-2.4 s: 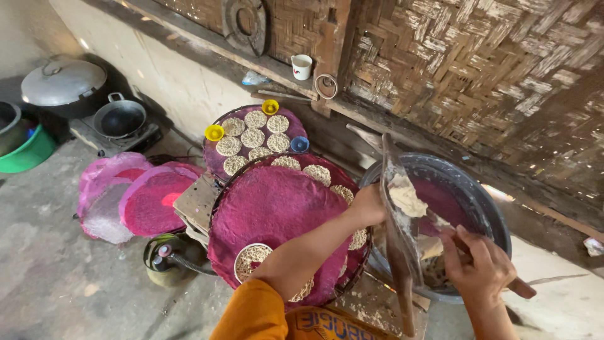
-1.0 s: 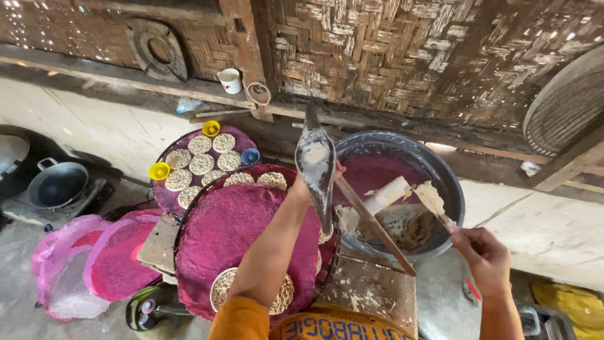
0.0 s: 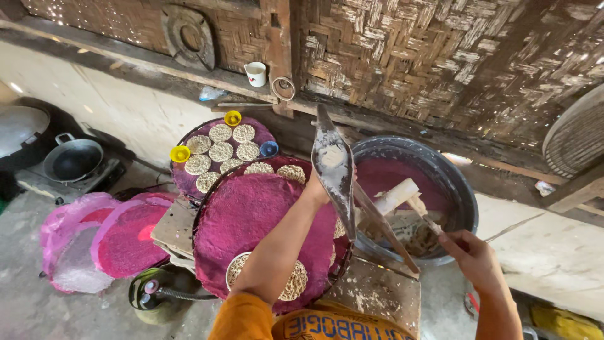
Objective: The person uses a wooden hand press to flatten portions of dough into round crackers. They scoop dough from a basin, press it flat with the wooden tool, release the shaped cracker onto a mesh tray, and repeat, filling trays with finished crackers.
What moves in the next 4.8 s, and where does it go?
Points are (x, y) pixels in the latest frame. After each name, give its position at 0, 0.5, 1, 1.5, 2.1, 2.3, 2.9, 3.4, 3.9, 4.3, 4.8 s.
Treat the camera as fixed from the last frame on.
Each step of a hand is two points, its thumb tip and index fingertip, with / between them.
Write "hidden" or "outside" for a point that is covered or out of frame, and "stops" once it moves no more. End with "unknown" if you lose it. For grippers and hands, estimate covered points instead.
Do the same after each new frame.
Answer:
dark wooden press handle with metal barrel: (332, 161) (285, 164) (271, 229) (282, 236) (266, 286) (269, 255) (276, 248) (268, 256) (294, 222) (224, 304) outside
wooden press handle with white plunger: (379, 219) (373, 229) (327, 191) (286, 221) (327, 210) (291, 205) (292, 220) (289, 236) (318, 198) (194, 317) outside
left hand: (346, 153)/(353, 152) (321, 186)/(319, 170) (281, 245)/(271, 218) (283, 253)/(272, 235) (188, 274)/(152, 161) (223, 207)/(188, 151) (167, 210)/(185, 202) (160, 216)/(179, 205) (201, 232)/(228, 190) (223, 284)/(209, 273) (178, 328)/(159, 337)
right hand: (442, 237)/(442, 237) (426, 224)/(379, 222) (329, 242)/(329, 167) (305, 270)/(294, 218) (356, 248)/(308, 261) (344, 234)/(309, 251) (337, 237)/(336, 235) (337, 257)/(336, 250) (355, 253)/(339, 239) (283, 249)/(290, 245) (279, 251)/(287, 249)

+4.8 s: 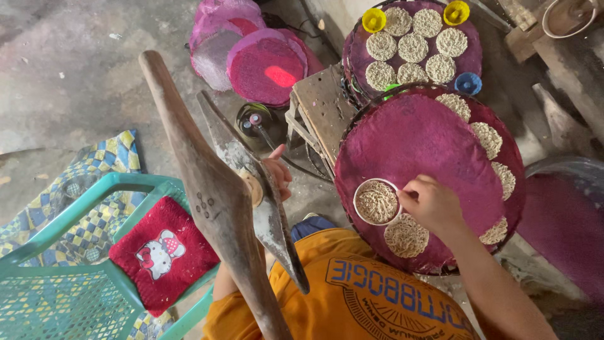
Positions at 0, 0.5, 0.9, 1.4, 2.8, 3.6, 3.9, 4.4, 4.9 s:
dark wooden press handle with metal barrel: (257, 189) (267, 179) (317, 150) (415, 165) (402, 160) (439, 119) (377, 148) (278, 196) (275, 185)
wooden press handle with white plunger: (217, 198) (231, 188) (358, 157) (483, 149) (431, 151) (473, 117) (337, 141) (244, 188) (245, 186)
white ring mold: (377, 201) (371, 154) (377, 154) (377, 154) (377, 154) (377, 154) (377, 154) (371, 151) (441, 214)
left hand: (295, 190)/(281, 187) (305, 177)/(291, 175) (341, 167)/(331, 140) (384, 35)/outside (344, 38)/(378, 57) (402, 130)/(430, 69) (354, 145)/(349, 121) (285, 172)/(276, 161) (302, 171)/(293, 170)
right hand: (399, 192)/(404, 195) (387, 142)/(396, 144) (430, 191)/(376, 172) (533, 202)/(430, 205) (456, 190)/(450, 208) (474, 171)/(453, 178) (398, 146)/(401, 142) (389, 138)/(397, 140) (465, 215)/(472, 218)

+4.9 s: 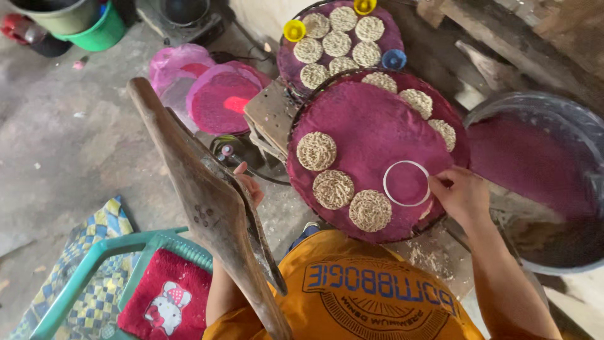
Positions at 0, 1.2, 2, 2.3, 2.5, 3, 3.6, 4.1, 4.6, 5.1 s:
dark wooden press handle with metal barrel: (242, 203) (428, 185) (409, 178) (413, 167) (423, 168) (426, 177) (464, 168) (573, 220) (463, 170) (413, 134)
wooden press handle with white plunger: (212, 212) (457, 180) (432, 176) (434, 167) (444, 174) (449, 182) (496, 173) outside (583, 194) (557, 175)
left hand: (263, 183)/(254, 184) (392, 44)/(448, 43) (369, 63)/(407, 69) (378, 49)/(417, 57) (391, 48)/(430, 61) (416, 160)/(420, 146) (452, 194)/(475, 144) (583, 187)/(597, 175) (436, 171)/(465, 146) (473, 173)/(498, 121)
right hand: (429, 178)/(437, 178) (493, 214)/(447, 222) (457, 207)/(447, 233) (455, 203)/(450, 210) (462, 208)/(458, 215) (466, 220)/(451, 238) (514, 229)/(476, 235) outside unknown

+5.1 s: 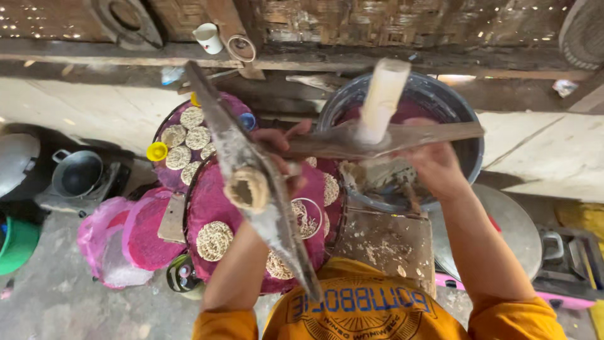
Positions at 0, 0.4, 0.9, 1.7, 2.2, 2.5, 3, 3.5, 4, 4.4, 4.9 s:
dark wooden press handle with metal barrel: (249, 187) (246, 212) (210, 237) (256, 240) (265, 239) (281, 232) (271, 249) (301, 214) (380, 174) (370, 154) (390, 155)
wooden press handle with white plunger: (373, 140) (339, 187) (312, 208) (339, 218) (343, 222) (350, 222) (343, 231) (347, 222) (376, 210) (386, 198) (386, 197)
wooden-handled dough spatula: (412, 196) (430, 198) (447, 156) (416, 178) (426, 182) (446, 164) (418, 199) (452, 172) (470, 105) (454, 127) (468, 126)
left hand: (314, 181)/(300, 137) (290, 203)/(280, 170) (258, 245)/(248, 220) (294, 244)/(288, 219) (301, 238)/(299, 216) (315, 239)/(316, 219) (311, 244)/(313, 226) (331, 225)/(330, 209) (379, 184)/(370, 167) (374, 160)/(360, 144) (390, 163)/(374, 146)
right hand: (419, 147)/(409, 130) (420, 202)/(417, 198) (430, 158)/(416, 149) (405, 181)/(398, 176) (418, 187)/(408, 183) (438, 172)/(424, 172) (405, 200)/(407, 198) (452, 182)/(442, 176) (469, 124)/(452, 109) (435, 141)/(422, 133) (436, 145)/(436, 138)

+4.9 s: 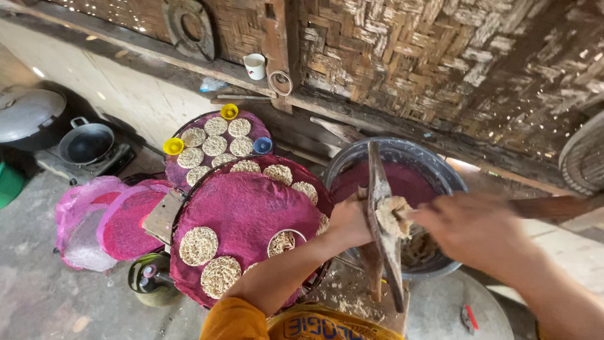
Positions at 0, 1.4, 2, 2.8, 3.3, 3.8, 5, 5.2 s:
dark wooden press handle with metal barrel: (385, 217) (364, 200) (365, 195) (380, 196) (292, 158) (279, 206) (330, 229) (308, 244)
wooden press handle with white plunger: (372, 257) (362, 249) (377, 250) (387, 258) (344, 232) (373, 240) (383, 219) (364, 215)
wooden-handled dough spatula: (462, 212) (456, 198) (432, 234) (439, 225) (465, 254) hidden hidden hidden
left hand: (384, 225)/(373, 205) (363, 205)/(360, 191) (371, 202)/(366, 186) (375, 198)/(371, 183) (324, 167)/(327, 159) (300, 215)/(306, 168) (277, 234)/(303, 165) (254, 191)/(268, 103)
right hand: (430, 221)/(431, 215) (434, 205)/(441, 196) (417, 232)/(424, 228) (421, 210)/(433, 208) (445, 247)/(458, 246) (400, 264)/(349, 228) (389, 291)/(352, 255) (420, 293)/(361, 281)

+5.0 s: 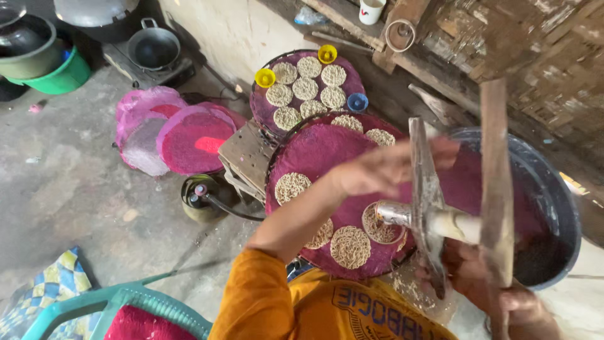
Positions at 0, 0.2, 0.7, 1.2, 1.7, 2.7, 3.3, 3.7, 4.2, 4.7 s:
dark wooden press handle with metal barrel: (425, 212) (432, 229) (419, 208) (415, 220) (391, 218) hidden (287, 232) (290, 232) (302, 234) (377, 189)
wooden press handle with white plunger: (495, 222) (526, 222) (460, 206) (452, 219) (420, 223) (323, 201) (246, 232) (248, 233) (262, 226) (419, 183)
white ring mold: (383, 222) (383, 222) (383, 222) (383, 222) (383, 222) (383, 222) (387, 223) (350, 202) (350, 208) (348, 204)
left hand: (398, 208)/(447, 143) (410, 161)/(470, 63) (375, 101)/(406, 101) (371, 114)/(392, 122) (351, 117)/(373, 127) (349, 210)/(347, 194) (302, 233)/(296, 215) (297, 228)/(296, 207) (305, 223)/(297, 199) (353, 177)/(365, 118)
right hand: (491, 296)/(436, 243) (550, 316)/(446, 273) (487, 246)/(445, 229) (477, 263)/(454, 263) (445, 275)/(431, 274) (406, 227)/(411, 224) (405, 227)/(411, 228) (372, 204)/(377, 207) (372, 204)/(382, 209) (447, 222)/(402, 216)

